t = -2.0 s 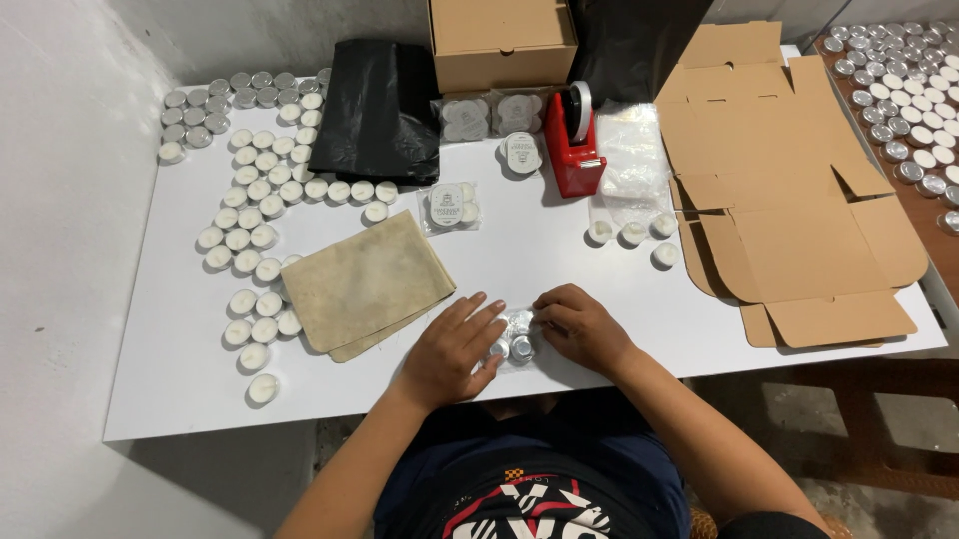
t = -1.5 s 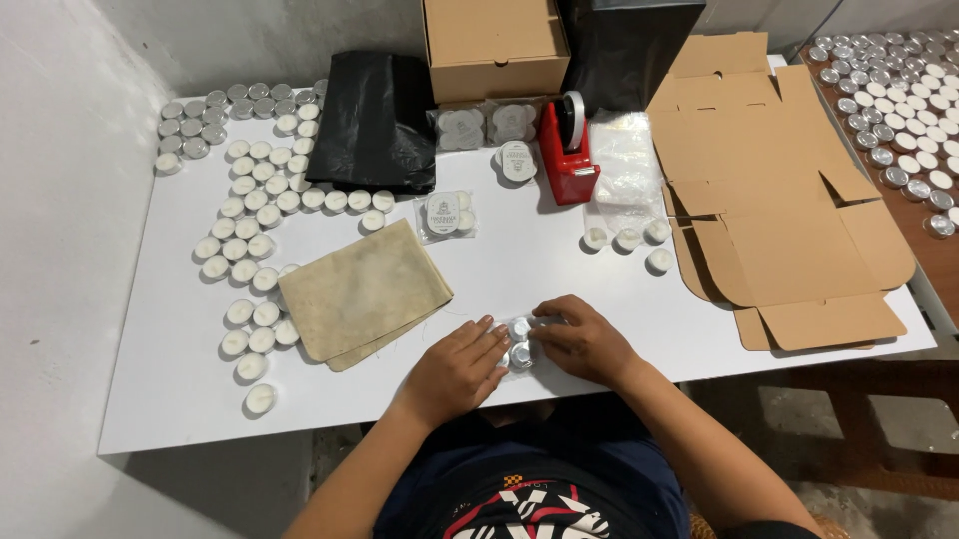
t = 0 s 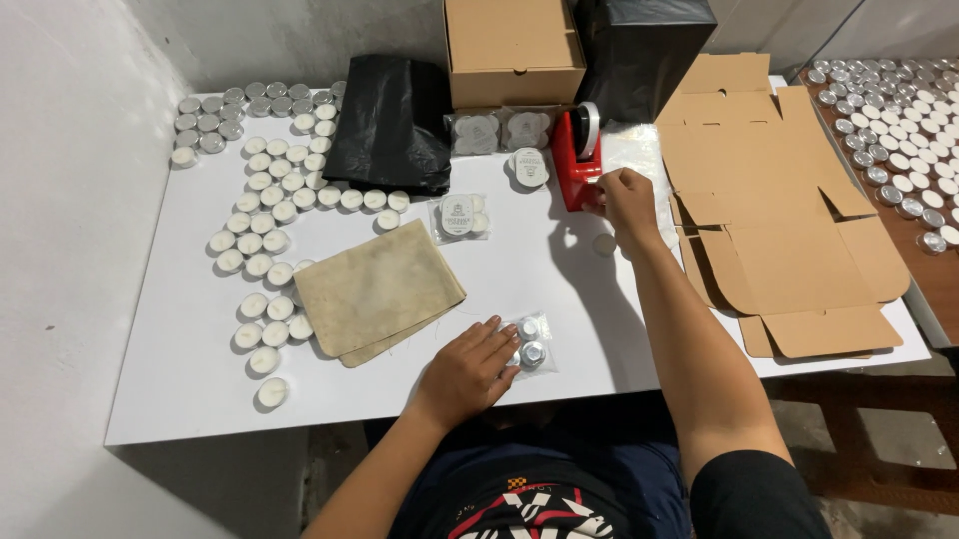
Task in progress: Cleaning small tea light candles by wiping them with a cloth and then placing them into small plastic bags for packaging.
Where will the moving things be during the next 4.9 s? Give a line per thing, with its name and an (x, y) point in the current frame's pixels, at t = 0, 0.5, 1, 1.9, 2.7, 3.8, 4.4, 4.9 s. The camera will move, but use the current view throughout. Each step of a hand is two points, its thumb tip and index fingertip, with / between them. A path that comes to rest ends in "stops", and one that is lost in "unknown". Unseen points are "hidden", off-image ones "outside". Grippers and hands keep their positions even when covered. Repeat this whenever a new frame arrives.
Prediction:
clear packet of four tea lights with label: (524, 344) (524, 344) (522, 342) (514, 343) (520, 341) (538, 312) (517, 320) (515, 323)
left hand: (519, 367)/(519, 340) (519, 367)/(518, 340) (519, 367)/(517, 340) (509, 368)/(507, 345) (522, 373)/(512, 337) (519, 323)/(522, 315) (497, 313)/(500, 304) (505, 321)/(503, 303)
right hand: (601, 185)/(597, 187) (597, 192)/(594, 196) (556, 268)/(554, 265) (522, 337)/(525, 324) (539, 385)/(555, 356) (544, 321)/(535, 307) (541, 321)/(531, 315) (537, 322)/(529, 304)

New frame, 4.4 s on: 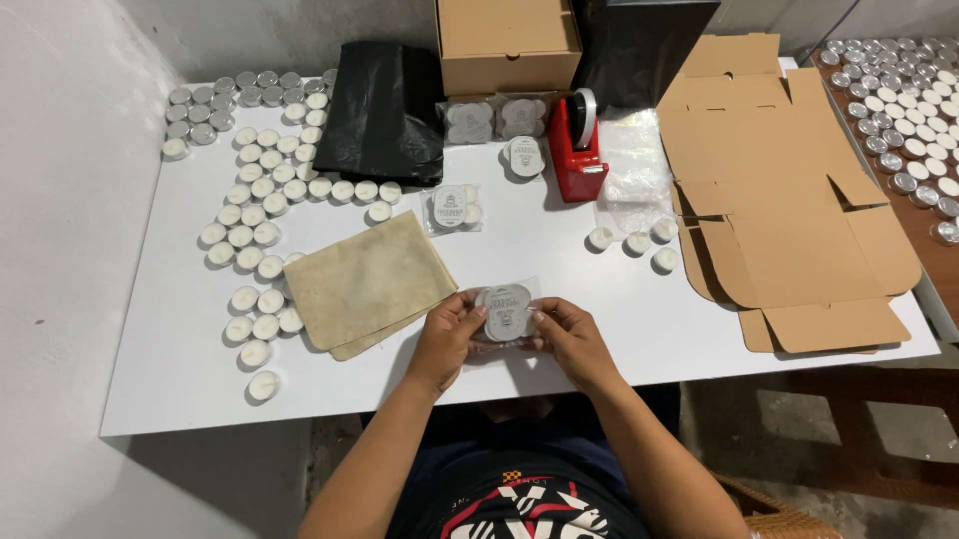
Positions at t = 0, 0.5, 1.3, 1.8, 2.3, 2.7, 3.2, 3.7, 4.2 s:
clear packet of four tea lights with label: (506, 314) (503, 318) (501, 315) (474, 207) (452, 200) stops
left hand: (487, 308)/(490, 298) (494, 316)/(493, 298) (488, 320)/(489, 296) (484, 319)/(476, 298) (499, 330)/(492, 316) (502, 337)/(495, 339) (507, 340)/(493, 347) stops
right hand: (533, 315)/(523, 309) (528, 316)/(522, 298) (508, 317)/(507, 294) (479, 210)/(483, 203) (462, 202)/(478, 182) (520, 262)/(516, 254) (647, 216)/(648, 192) (657, 185)/(656, 187) (668, 188)/(667, 180)

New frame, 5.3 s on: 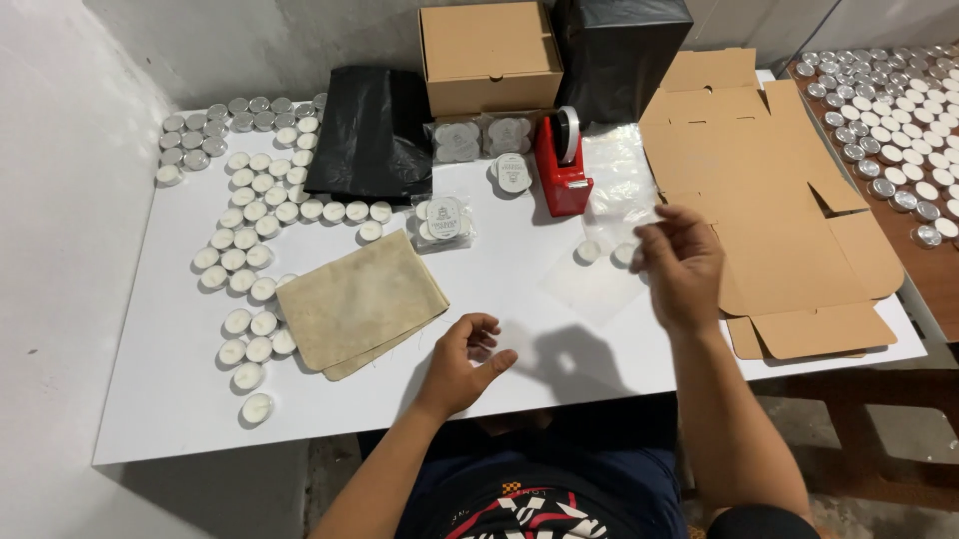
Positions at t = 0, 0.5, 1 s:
empty clear plastic bag: (596, 277) (508, 318) (499, 307)
left hand: (518, 355)/(494, 326) (495, 320)/(487, 322) (521, 354)/(462, 292)
right hand: (645, 228)/(653, 210) (542, 308)/(561, 271) (528, 329)/(521, 322)

